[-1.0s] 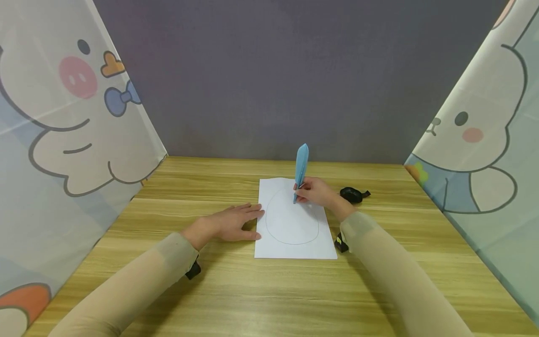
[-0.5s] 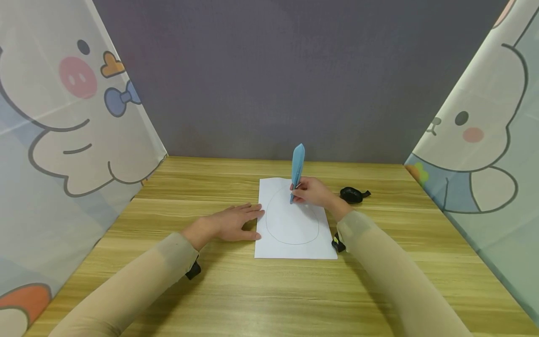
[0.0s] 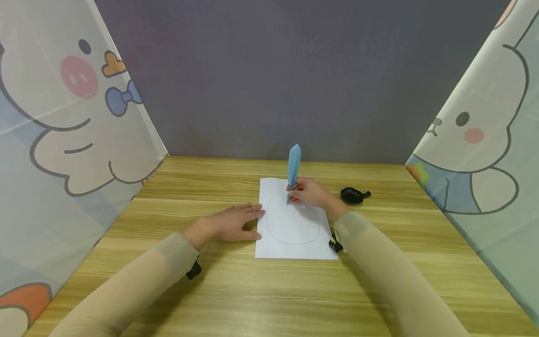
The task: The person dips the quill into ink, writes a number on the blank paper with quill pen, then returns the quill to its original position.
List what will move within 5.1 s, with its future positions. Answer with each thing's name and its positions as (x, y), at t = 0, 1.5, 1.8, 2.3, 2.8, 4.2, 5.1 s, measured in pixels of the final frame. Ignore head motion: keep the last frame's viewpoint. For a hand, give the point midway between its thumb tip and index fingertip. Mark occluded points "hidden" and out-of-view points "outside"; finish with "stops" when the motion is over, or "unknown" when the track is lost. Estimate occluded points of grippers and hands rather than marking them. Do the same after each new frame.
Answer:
blue feather quill pen: (293, 172) (278, 176) (275, 177) (271, 178) (269, 180) (336, 180) (348, 179)
right hand: (288, 193) (273, 198) (270, 199) (266, 202) (266, 203) (328, 202) (342, 196)

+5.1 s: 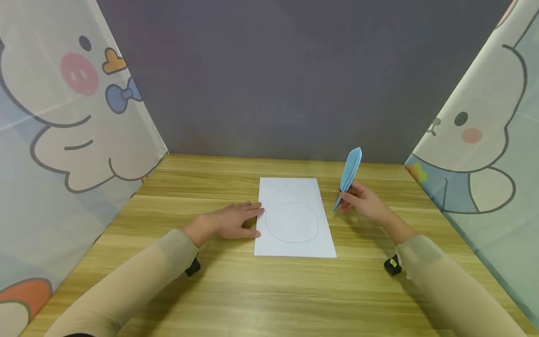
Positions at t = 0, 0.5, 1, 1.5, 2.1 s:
blue feather quill pen: (348, 178) (355, 173) (355, 199) (364, 202) (378, 209)
right hand: (342, 195) (351, 187) (349, 193) (363, 190) (378, 202)

